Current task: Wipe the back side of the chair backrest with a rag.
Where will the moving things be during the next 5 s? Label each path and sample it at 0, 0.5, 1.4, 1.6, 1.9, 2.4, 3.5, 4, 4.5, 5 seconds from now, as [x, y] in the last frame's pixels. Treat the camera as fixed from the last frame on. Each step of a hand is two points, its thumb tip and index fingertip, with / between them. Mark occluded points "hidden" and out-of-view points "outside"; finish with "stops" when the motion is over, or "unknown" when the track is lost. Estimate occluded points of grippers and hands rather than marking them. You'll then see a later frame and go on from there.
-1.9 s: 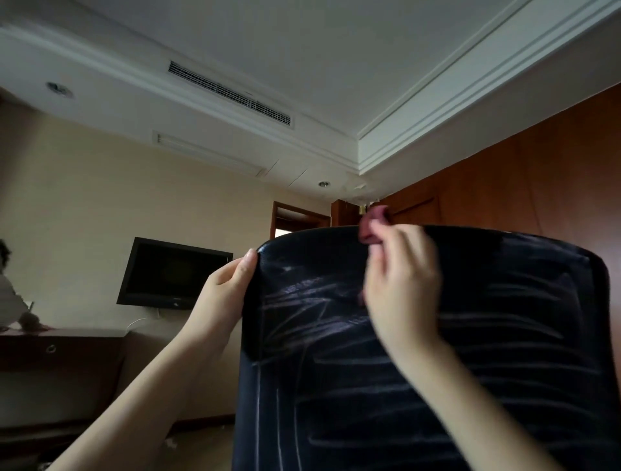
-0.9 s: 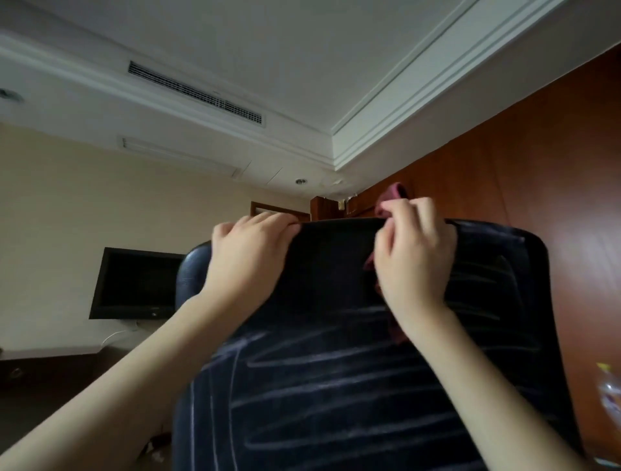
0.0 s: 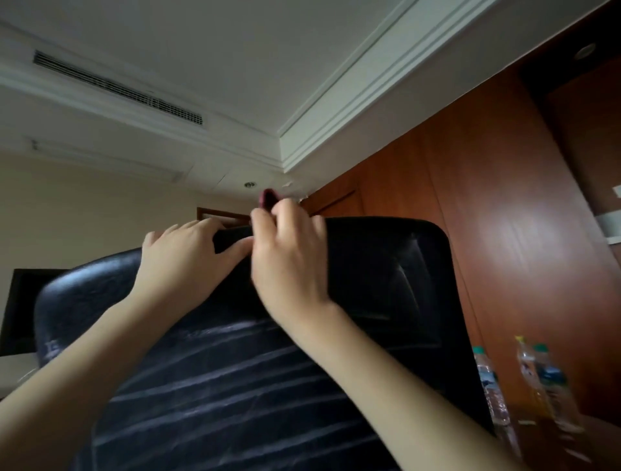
dark red rag: [270, 202] [415, 278] [437, 301] [458, 337] [303, 276] [432, 328] [264, 293] [341, 307] [355, 302] [222, 323]
left hand: [258, 231]/[233, 227] [244, 238]/[214, 245] [250, 233]/[229, 240] [248, 235]/[220, 241] [240, 239]/[200, 249] [230, 240]/[207, 237] [256, 236]/[215, 245] [256, 250]/[236, 224] [148, 272]/[140, 256] [138, 271]/[129, 269]
right hand: [281, 225]/[274, 219] [433, 224]/[429, 214] [434, 255]/[445, 255] [451, 289]/[461, 297] [288, 238]/[298, 233] [417, 294]/[432, 307] [262, 260]/[269, 262] [331, 284]/[340, 293] [334, 278]/[338, 282] [97, 322]/[110, 324]

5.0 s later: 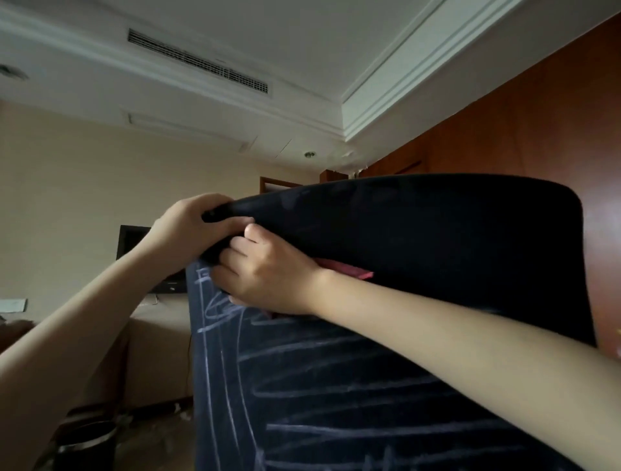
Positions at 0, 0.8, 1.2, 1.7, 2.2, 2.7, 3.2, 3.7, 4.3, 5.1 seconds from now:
dark red rag: [325, 270] [281, 272] [233, 294] [247, 304] [257, 287] [346, 221] [242, 242] [199, 333] [177, 367] [232, 261]
left hand: [255, 218]/[245, 216] [270, 207]/[289, 233] [202, 235]/[220, 222] [251, 308]/[256, 284] [234, 278]/[224, 262] [186, 232]/[200, 230] [190, 238]/[208, 235] [189, 242]/[210, 244] [185, 245]/[202, 244] [182, 245]/[202, 246]
right hand: [227, 257]/[234, 261] [250, 179]/[249, 202] [255, 267]/[253, 262] [258, 254]/[239, 258] [238, 259]/[256, 235] [329, 245]/[330, 216] [261, 238]/[249, 222] [198, 326]/[208, 337] [182, 355]/[198, 360] [250, 244]/[253, 256]

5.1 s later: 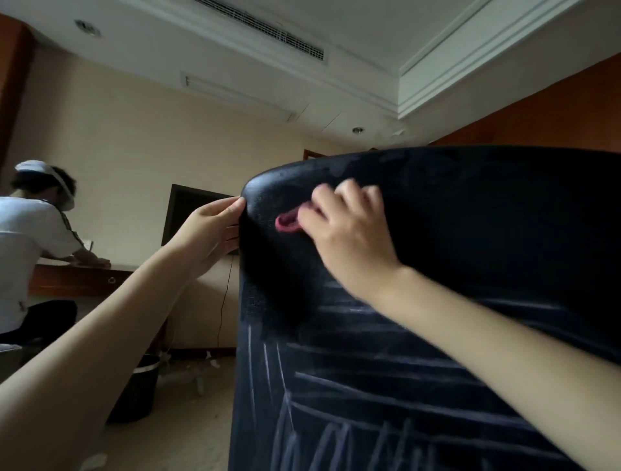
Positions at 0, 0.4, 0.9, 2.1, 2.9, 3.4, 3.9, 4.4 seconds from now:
dark red rag: [296, 219] [310, 225] [335, 301] [477, 310] [326, 335] [506, 327] [620, 367] [505, 324]
left hand: [245, 200]/[262, 203] [246, 199]/[261, 199] [328, 196]/[320, 151] [325, 198]/[312, 155] [299, 204]/[288, 161] [494, 236]/[478, 142] [543, 243]/[532, 145] [568, 249]/[570, 150]
right hand: [316, 204]/[316, 217] [328, 220]/[326, 226] [352, 288]/[343, 293] [518, 297]/[495, 292] [342, 315]/[340, 331] [538, 304]/[524, 312] [619, 372]/[603, 349] [522, 323]/[501, 315]

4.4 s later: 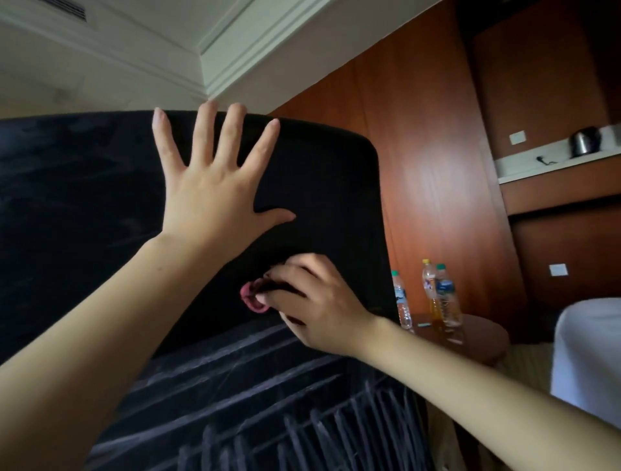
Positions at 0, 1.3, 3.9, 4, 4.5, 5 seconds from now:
dark red rag: [262, 294] [378, 379] [267, 412] [252, 317] outside outside
left hand: [289, 211]/[266, 116] [238, 254]/[237, 204] [202, 265]/[205, 211] [202, 265]/[205, 212] [184, 275]/[195, 221] [179, 277]/[192, 222]
right hand: [275, 288]/[259, 286] [384, 369]/[377, 370] [270, 357]/[272, 359] [270, 301]/[269, 305] outside outside

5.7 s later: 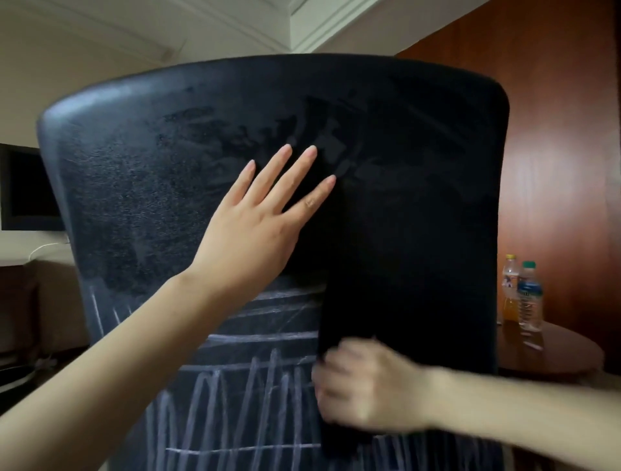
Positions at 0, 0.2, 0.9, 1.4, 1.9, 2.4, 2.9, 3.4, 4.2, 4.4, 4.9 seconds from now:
dark red rag: [320, 387] [326, 250] [280, 361] [257, 285] [236, 267] [207, 310] [224, 463] outside [163, 368] [148, 275] [104, 293]
left hand: [288, 216]/[323, 172] [272, 216]/[307, 176] [214, 275]/[241, 224] [182, 295]/[204, 248] [157, 306]/[183, 258] [114, 318]/[140, 269] [82, 321]/[105, 273] [115, 337]/[137, 289] [96, 373]/[68, 333] [101, 371]/[78, 334] [82, 377]/[73, 350]
right hand: [323, 377]/[339, 398] [335, 219]/[336, 244] [288, 354]/[303, 367] [257, 280]/[273, 293] [230, 240]/[262, 261] [215, 294]/[233, 313] [231, 465]/[244, 464] [212, 469]/[241, 469] [185, 355]/[183, 358] [183, 272]/[183, 277] [135, 283]/[143, 293]

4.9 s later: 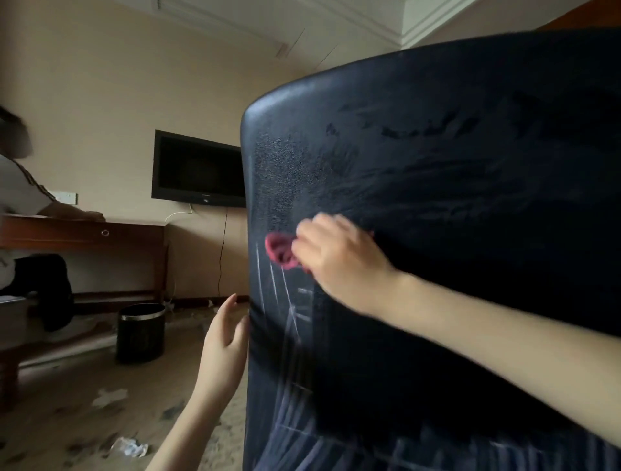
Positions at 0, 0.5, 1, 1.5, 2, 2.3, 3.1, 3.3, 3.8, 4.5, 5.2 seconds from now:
dark red rag: [284, 251] [276, 339] [283, 418] [265, 342] [243, 227] [260, 433] [237, 265] [232, 222] [283, 374] [251, 372] [230, 431]
left hand: [244, 317]/[237, 294] [238, 322]/[235, 298] [246, 314]/[253, 306] [246, 314]/[256, 308] [232, 317]/[255, 311] [225, 316]/[255, 312] [205, 322]/[256, 323] [199, 323]/[245, 323] [208, 340]/[247, 347] [235, 342]/[247, 344] [230, 404]/[235, 403]
right hand: [308, 246]/[311, 256] [291, 331]/[295, 341] [295, 415]/[301, 417] [285, 344]/[290, 351] [266, 226]/[265, 232] [276, 426]/[287, 431] [243, 363]/[251, 364] [251, 225]/[251, 231] [255, 434]/[259, 417] [245, 338]/[254, 351] [233, 387]/[240, 393]

